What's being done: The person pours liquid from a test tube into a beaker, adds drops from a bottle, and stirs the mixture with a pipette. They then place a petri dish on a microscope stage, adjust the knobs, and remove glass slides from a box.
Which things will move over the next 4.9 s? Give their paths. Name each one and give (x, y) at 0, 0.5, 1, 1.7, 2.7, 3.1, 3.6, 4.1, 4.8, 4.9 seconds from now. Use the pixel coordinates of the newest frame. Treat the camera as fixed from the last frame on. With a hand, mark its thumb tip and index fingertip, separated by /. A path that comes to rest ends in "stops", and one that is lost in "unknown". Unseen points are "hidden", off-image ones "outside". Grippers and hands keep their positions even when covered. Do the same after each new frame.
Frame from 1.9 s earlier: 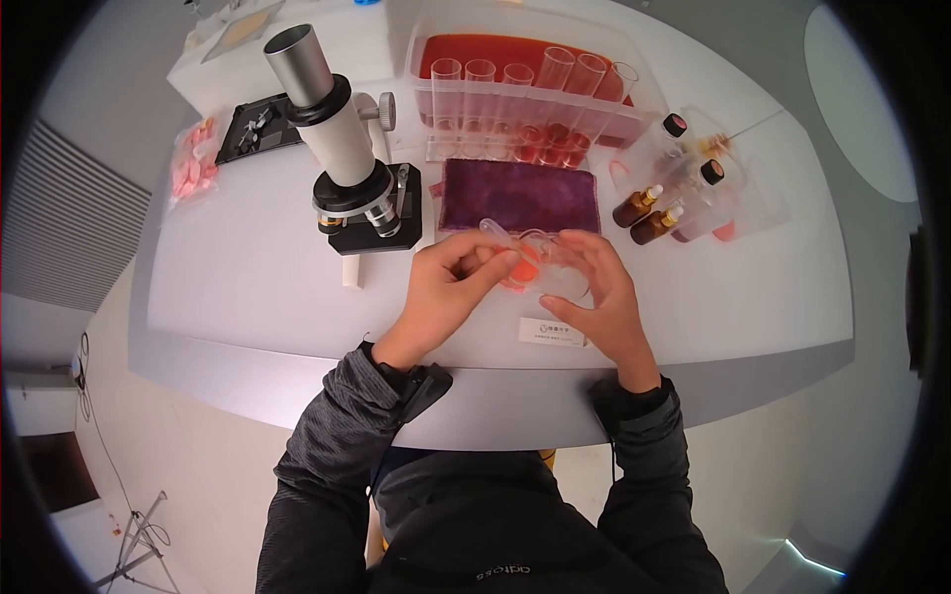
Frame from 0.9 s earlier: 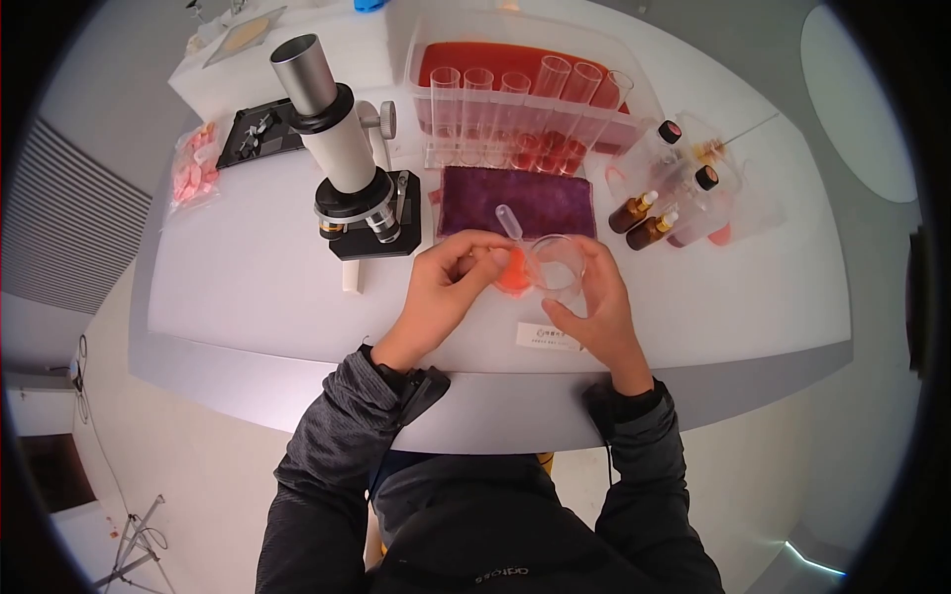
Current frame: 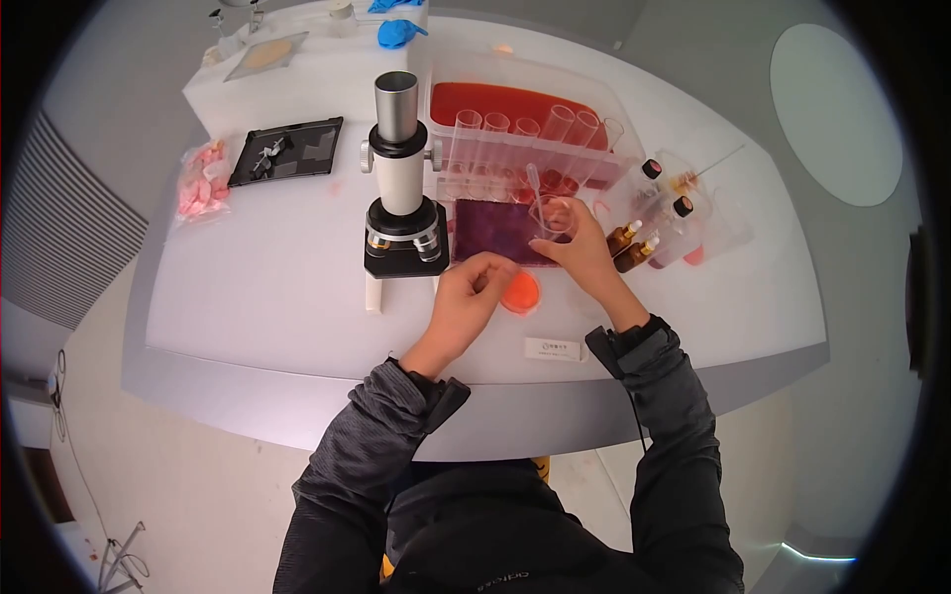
small round dish of orange liquid: (519, 291) (519, 291) (519, 291) (522, 291) (539, 278) (478, 307) (415, 314) (409, 300) (408, 285) (417, 288)
left hand: (508, 270)/(513, 273) (508, 270)/(513, 274) (521, 286)/(526, 287) (371, 311)/(378, 314) (365, 224)/(374, 224) (371, 230)/(380, 229) (371, 232)/(379, 232) stops
right hand: (534, 244)/(551, 204) (559, 249)/(578, 205) (587, 289)/(585, 279) (539, 316)/(539, 266) (537, 299)/(547, 248) (485, 331)/(485, 283) (428, 332)/(423, 296) (421, 320)/(423, 290) (433, 300)/(447, 284) (434, 300)/(448, 286)

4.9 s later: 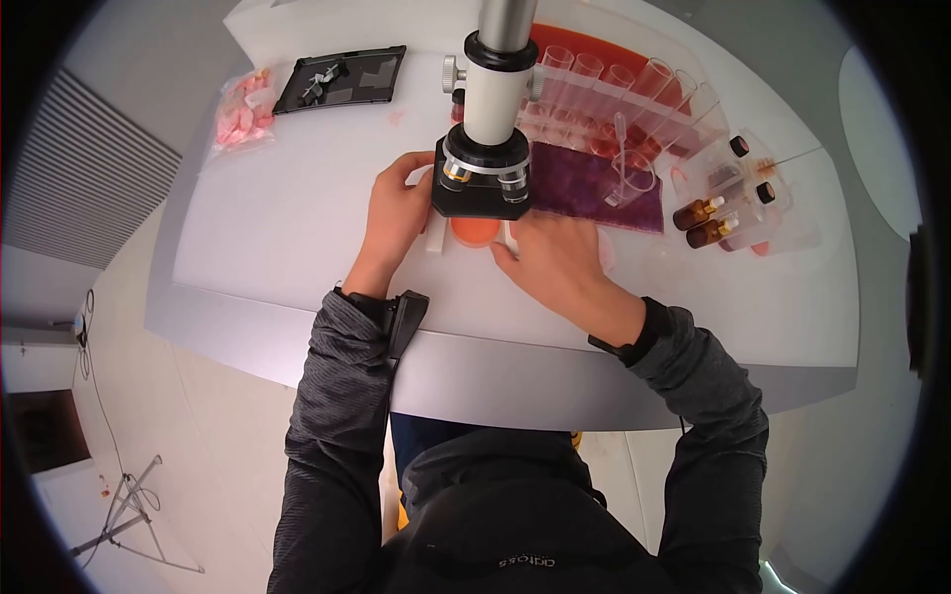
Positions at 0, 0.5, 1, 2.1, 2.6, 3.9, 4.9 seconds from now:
white and black microscope: (489, 128) (503, 136) (503, 136) (529, 131) (517, 127) (506, 130) (505, 129)
left hand: (436, 172)/(440, 166) (437, 175)/(436, 174) (431, 170)/(433, 169) (505, 123)/(487, 53) (530, 145)/(507, 71) (519, 144)/(506, 67) (515, 144)/(501, 67)
right hand: (502, 248)/(519, 234) (519, 254)/(532, 243) (567, 191)/(577, 185) (538, 190)/(553, 69) (524, 198)/(534, 68) (513, 196)/(531, 76) (528, 177)/(538, 73)

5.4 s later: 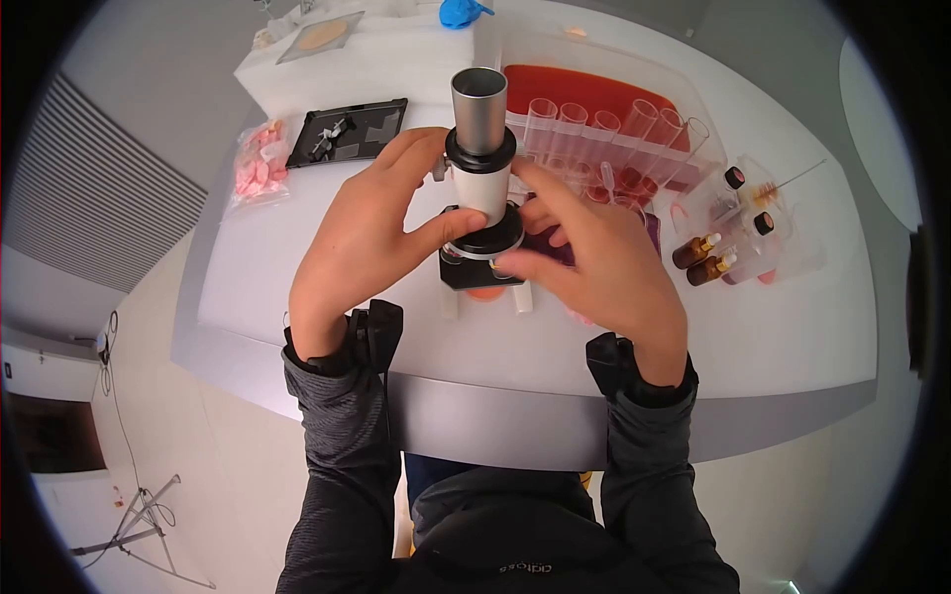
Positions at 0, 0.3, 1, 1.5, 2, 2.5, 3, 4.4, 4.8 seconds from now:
left hand: (481, 226)/(461, 143) (485, 225)/(462, 146) (443, 168)/(445, 142) (447, 169)/(446, 148) (448, 168)/(442, 144) (446, 165)/(443, 144) (452, 172)/(445, 149) (446, 165)/(442, 146) (445, 169)/(441, 145)
right hand: (518, 264)/(514, 158) (500, 273)/(508, 148) (540, 191)/(531, 153) (542, 197)/(525, 157) (540, 194)/(533, 151) (546, 199)/(504, 170) (560, 200)/(500, 174) (559, 209)/(501, 182) (545, 210)/(498, 183)

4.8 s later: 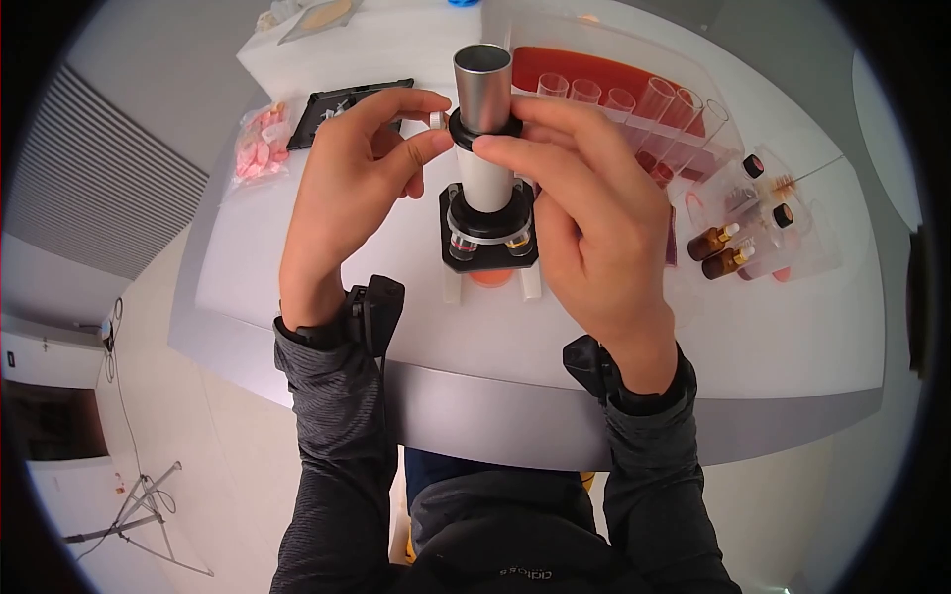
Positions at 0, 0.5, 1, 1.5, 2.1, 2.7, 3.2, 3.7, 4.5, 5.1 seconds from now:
left hand: (443, 137)/(440, 113) (447, 133)/(440, 114) (445, 129)/(443, 117) (448, 130)/(443, 119) (446, 136)/(443, 116) (446, 122)/(449, 130) (454, 128)/(445, 127) (450, 116)/(448, 133) (443, 113)/(443, 148) (448, 118)/(447, 140)
right hand: (553, 180)/(499, 146) (542, 177)/(497, 144) (557, 180)/(499, 142) (556, 187)/(504, 139) (540, 184)/(502, 145) (551, 178)/(498, 141) (566, 165)/(509, 136) (575, 164)/(512, 134) stops

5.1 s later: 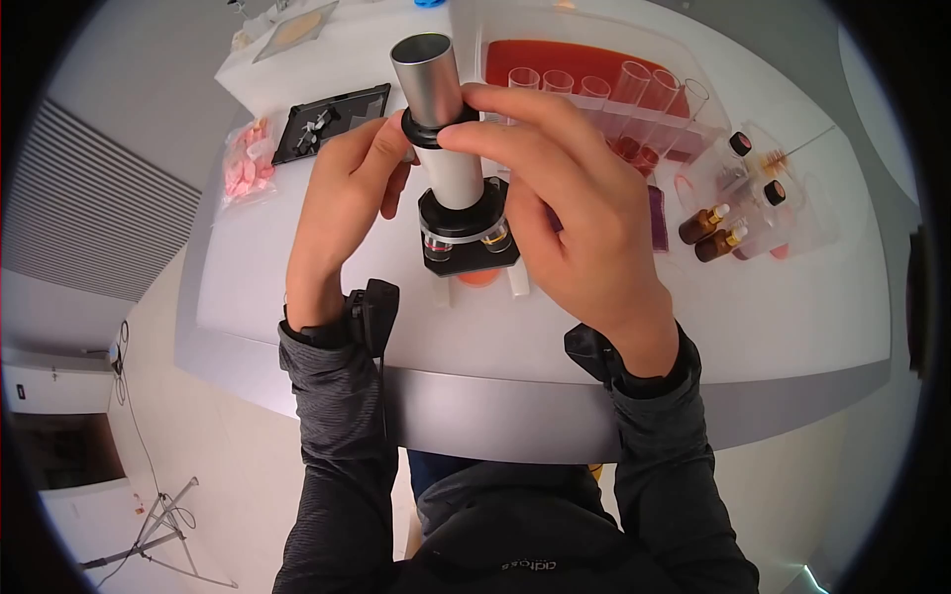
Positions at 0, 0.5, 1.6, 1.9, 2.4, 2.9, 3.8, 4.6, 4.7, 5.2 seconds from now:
right hand: (536, 165)/(466, 136) (539, 168)/(465, 133) (541, 167)/(466, 130) (543, 169)/(464, 129) (540, 173)/(461, 128) (539, 172)/(465, 127) (509, 191)/(515, 126) (462, 249)/(500, 133) (447, 251)/(488, 135) (418, 247)/(475, 155)

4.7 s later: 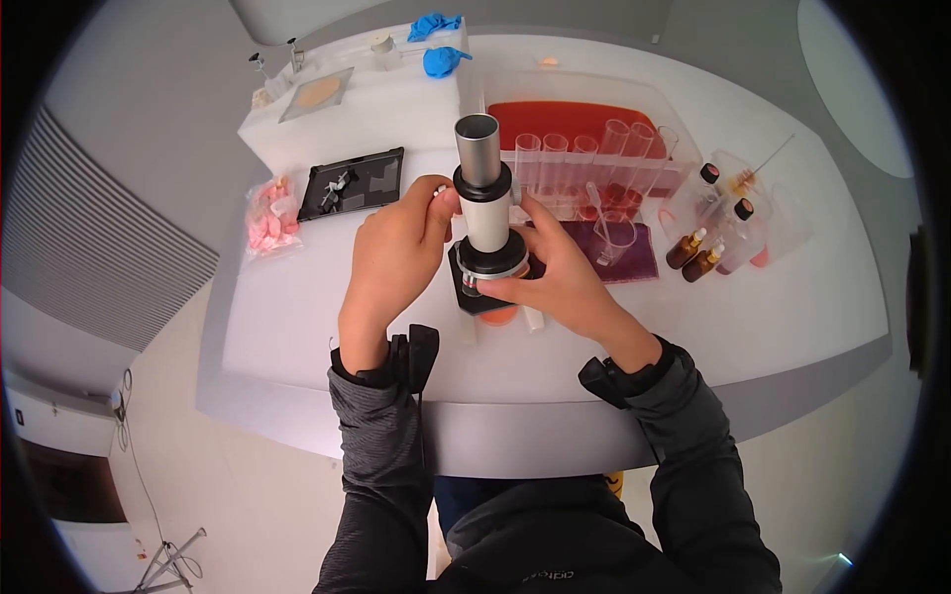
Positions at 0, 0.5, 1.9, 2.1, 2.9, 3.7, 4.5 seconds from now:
right hand: (486, 288)/(506, 195) (462, 286)/(497, 212) (457, 299)/(503, 234) (459, 300)/(503, 232) (520, 257)/(525, 246) (544, 264)/(538, 252) (524, 275)/(534, 252)

